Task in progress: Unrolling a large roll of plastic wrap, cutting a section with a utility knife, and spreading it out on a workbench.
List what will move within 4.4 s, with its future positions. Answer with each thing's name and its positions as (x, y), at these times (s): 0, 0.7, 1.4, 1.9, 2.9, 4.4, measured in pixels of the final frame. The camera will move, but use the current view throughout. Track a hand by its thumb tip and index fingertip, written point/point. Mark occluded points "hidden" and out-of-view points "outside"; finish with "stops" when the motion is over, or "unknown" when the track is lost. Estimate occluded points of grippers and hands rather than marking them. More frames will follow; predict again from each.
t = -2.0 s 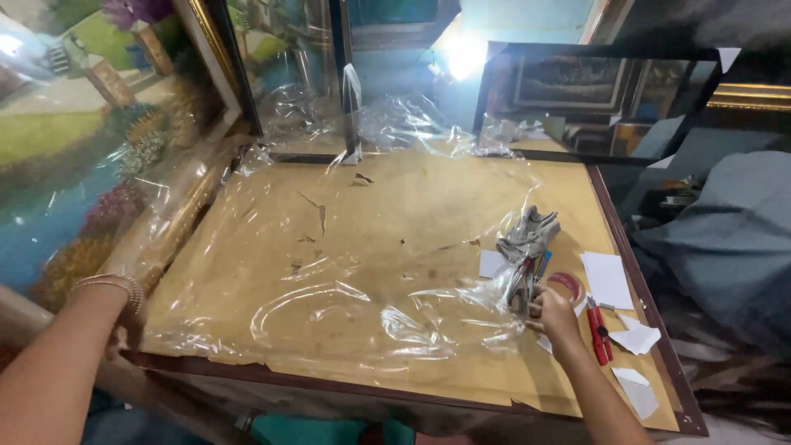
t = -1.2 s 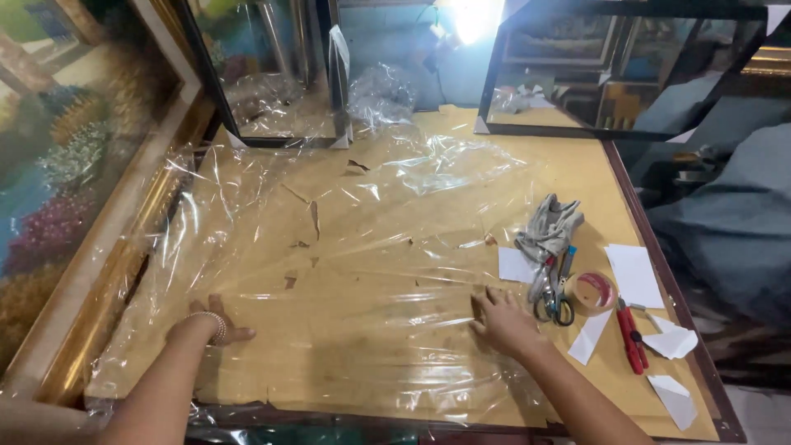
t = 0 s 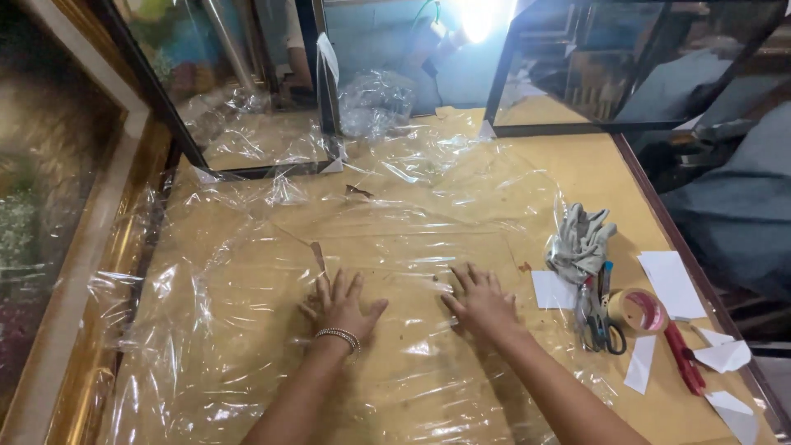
clear plastic wrap sheet: (346, 297) (381, 340) (418, 382) (392, 368) (361, 252) (396, 217)
left hand: (379, 300)/(359, 273) (434, 414)/(400, 382) outside/(414, 385) outside/(411, 397) (304, 141)/(295, 137) (374, 185)/(379, 177)
right hand: (443, 293)/(452, 267) (613, 401)/(611, 369) (658, 430)/(655, 400) (576, 395)/(569, 366) (514, 138)/(509, 134) (596, 70)/(603, 59)

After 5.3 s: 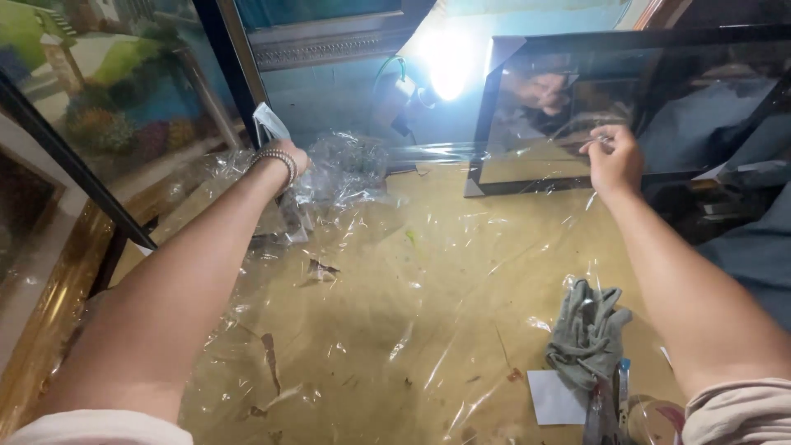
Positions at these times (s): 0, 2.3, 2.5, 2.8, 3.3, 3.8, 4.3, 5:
clear plastic wrap sheet: (389, 309) (146, 292) (142, 316) (282, 347) outside outside (258, 441) outside
right hand: (600, 145)/(595, 135) outside outside (173, 255)/(195, 202) (440, 426)/(441, 388) (346, 392)/(339, 372) (261, 243)/(260, 238) (287, 171)/(291, 180)

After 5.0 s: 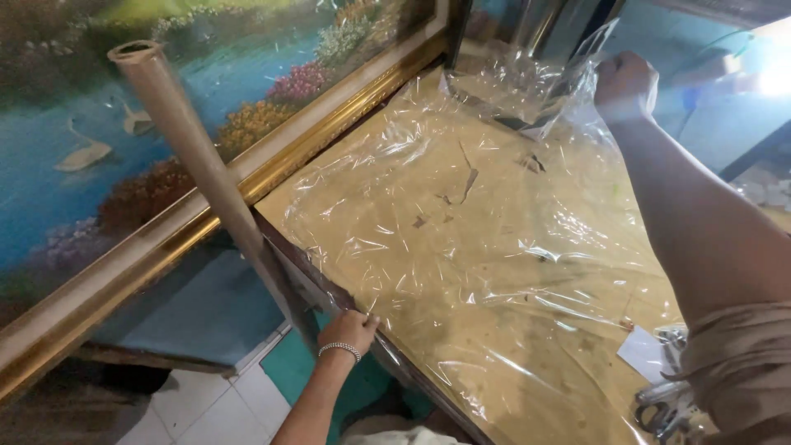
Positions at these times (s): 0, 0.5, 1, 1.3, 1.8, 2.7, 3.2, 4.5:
clear plastic wrap sheet: (476, 235) (504, 198) outside (706, 119) (571, 257) (487, 195) (478, 205) (373, 169)
left hand: (378, 313)/(368, 341) (267, 68)/(282, 113) outside outside/(158, 14) (214, 150)/(221, 152) (341, 136)/(332, 111) (461, 223)/(457, 193) (412, 275)/(414, 258)
right hand: (614, 65)/(606, 75) outside outside outside outside (659, 151)/(694, 142) (534, 206)/(546, 189) (417, 195)/(432, 167)

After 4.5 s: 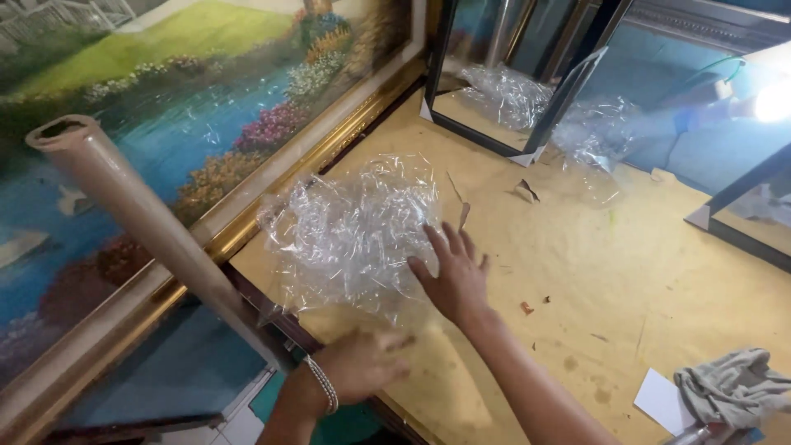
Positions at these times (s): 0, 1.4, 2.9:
clear plastic wrap sheet: (356, 235) (341, 177) (341, 177)
black-framed mirror with white corner protectors: (513, 62) outside (606, 4)
left hand: (408, 358)/(408, 330) (436, 109)/(426, 151) outside
right hand: (407, 262)/(421, 227) (581, 52)/(587, 42) outside

